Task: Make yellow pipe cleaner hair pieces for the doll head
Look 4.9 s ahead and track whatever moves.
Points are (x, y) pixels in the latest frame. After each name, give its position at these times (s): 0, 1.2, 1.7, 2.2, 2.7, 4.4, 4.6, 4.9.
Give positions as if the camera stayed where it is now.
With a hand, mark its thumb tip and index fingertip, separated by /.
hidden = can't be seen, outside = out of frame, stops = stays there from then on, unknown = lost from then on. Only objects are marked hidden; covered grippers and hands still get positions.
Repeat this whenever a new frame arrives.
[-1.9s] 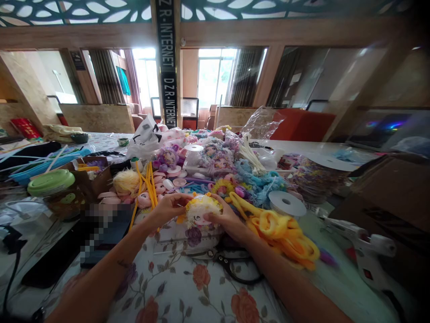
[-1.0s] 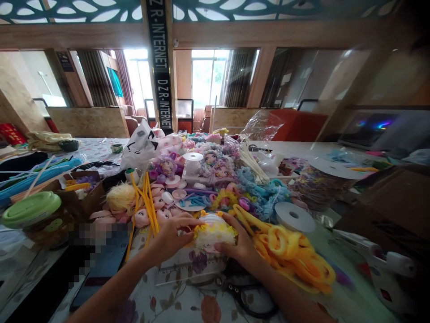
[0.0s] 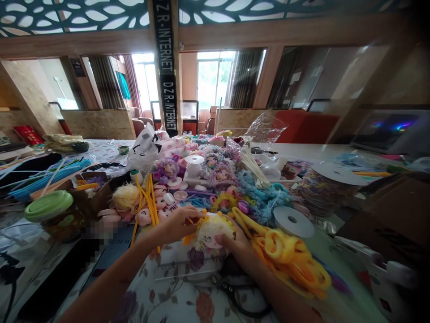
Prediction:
doll head with yellow trim: (214, 232) (214, 230) (216, 228) (224, 215) (207, 222) (210, 220) stops
folded yellow pipe cleaner piece: (190, 235) (196, 226) (193, 223) (153, 196) (152, 197) (183, 227) (183, 233) (189, 249)
folded yellow pipe cleaner piece: (187, 237) (193, 227) (191, 223) (152, 197) (150, 198) (180, 228) (181, 233) (186, 248)
bundle of thick yellow yarn: (289, 257) (289, 257) (289, 257) (289, 257) (289, 257) (289, 257) (289, 257) (273, 255)
left hand: (197, 226)/(209, 219) (198, 224)/(210, 219) (198, 223)/(209, 222) (158, 192)/(161, 182) (158, 194)/(163, 184) (190, 222)/(197, 212) (192, 228)/(200, 218) (196, 242)/(202, 233)
right hand: (217, 235)/(216, 213) (213, 239)/(220, 211) (212, 244)/(224, 214) (228, 217)/(226, 210) (209, 229)/(215, 207) unknown

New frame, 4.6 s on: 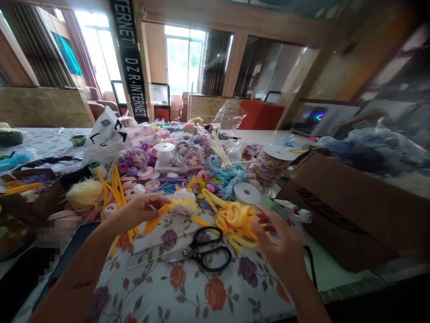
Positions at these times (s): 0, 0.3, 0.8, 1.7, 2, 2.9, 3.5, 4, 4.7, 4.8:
folded yellow pipe cleaner piece: (157, 218) (163, 232) (161, 235) (162, 231) (161, 231) (162, 230) (163, 230) (164, 229) (175, 241) (175, 242)
folded yellow pipe cleaner piece: (154, 219) (161, 232) (159, 235) (159, 232) (159, 231) (160, 232) (161, 231) (162, 231) (173, 242) (173, 244)
pastel multicolored lace ribbon: hidden hidden hidden (281, 126) (320, 51) (177, 243) (182, 239) (181, 236) stops
black-handled scissors: (196, 253) (196, 253) (196, 253) (196, 253) (196, 253) (196, 253) (196, 253) (203, 258) (220, 251) (220, 251)
left hand: (165, 212)/(173, 203) (170, 224)/(176, 216) (164, 224)/(169, 214) (163, 222)/(167, 210) (162, 221)/(166, 210) (162, 221)/(166, 207) (161, 220)/(165, 205) (160, 221)/(162, 210) (172, 230)/(175, 215) (173, 230)/(177, 218)

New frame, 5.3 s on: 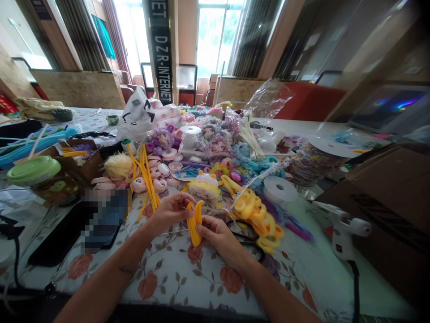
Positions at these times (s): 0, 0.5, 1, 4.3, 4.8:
folded yellow pipe cleaner piece: (199, 220) (198, 216) (214, 214) (222, 207) (221, 207)
folded yellow pipe cleaner piece: (192, 224) (164, 215) hidden (166, 216) (166, 216)
left hand: (193, 211)/(193, 201) (177, 195)/(176, 194) (198, 216)/(200, 213) unknown
right hand: (195, 224)/(193, 226) (202, 219)/(201, 223) (213, 210)/(215, 215) (222, 206)/(223, 213) (221, 206)/(223, 213)

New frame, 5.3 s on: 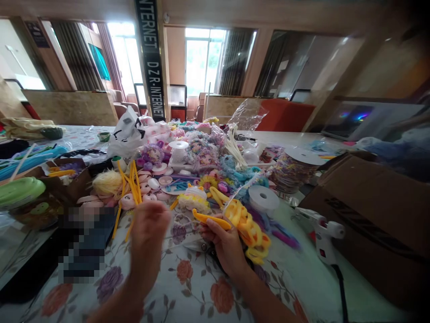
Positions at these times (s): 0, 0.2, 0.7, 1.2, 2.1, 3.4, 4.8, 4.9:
folded yellow pipe cleaner piece: (211, 220) (208, 221) (155, 198) (167, 216) (178, 248) (179, 239) (192, 228) (193, 229)
pastel multicolored lace ribbon: (188, 220) (190, 222) (195, 227) (183, 220) (209, 232) (194, 226) (197, 215) (197, 218)
right hand: (208, 220)/(210, 222) (206, 220)/(207, 221) (197, 226)/(195, 226) (183, 223)/(183, 229) (232, 217)/(231, 217) (198, 222)/(198, 226) (204, 222)/(202, 222) (202, 224)/(198, 222)

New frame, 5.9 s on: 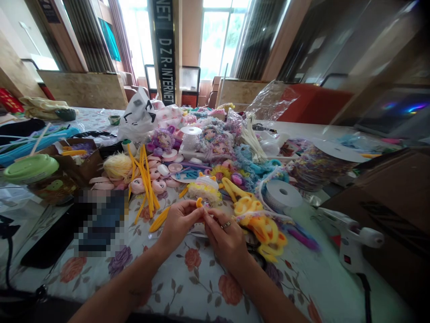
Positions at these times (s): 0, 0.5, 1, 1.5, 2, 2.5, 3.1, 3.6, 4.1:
right hand: (209, 222)/(200, 212) (209, 218)/(209, 221) (207, 216)/(211, 220) (207, 213)/(211, 218) (205, 214)/(210, 222) stops

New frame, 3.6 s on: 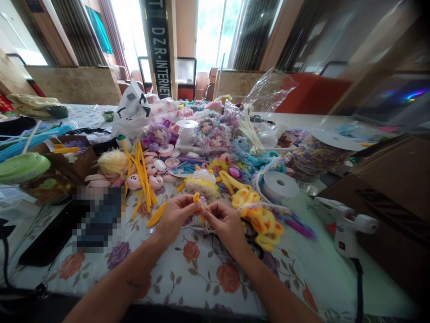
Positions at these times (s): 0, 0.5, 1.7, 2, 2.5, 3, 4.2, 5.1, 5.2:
folded yellow pipe cleaner piece: (200, 206) (199, 208) (197, 204) (197, 205) (197, 204) (196, 203) (186, 193) (192, 198) (191, 198)
pastel multicolored lace ribbon: (203, 205) (202, 203) (203, 205) (202, 204) (202, 202) (201, 201) (192, 189) (196, 194) (195, 194)
left hand: (203, 202)/(203, 203) (201, 202)/(202, 202) (202, 202)/(202, 204) (200, 199)/(199, 200) (197, 198)/(197, 198) (193, 194)/(193, 195) (177, 184)/(174, 183) (187, 190)/(186, 189) (186, 189)/(185, 189)
right hand: (201, 208)/(207, 216) (203, 207)/(208, 215) (202, 209)/(209, 213) (204, 209)/(207, 213) (204, 209)/(209, 210) (205, 209)/(209, 213) (216, 204)/(203, 193) (203, 202)/(203, 204) (204, 202)/(204, 205)

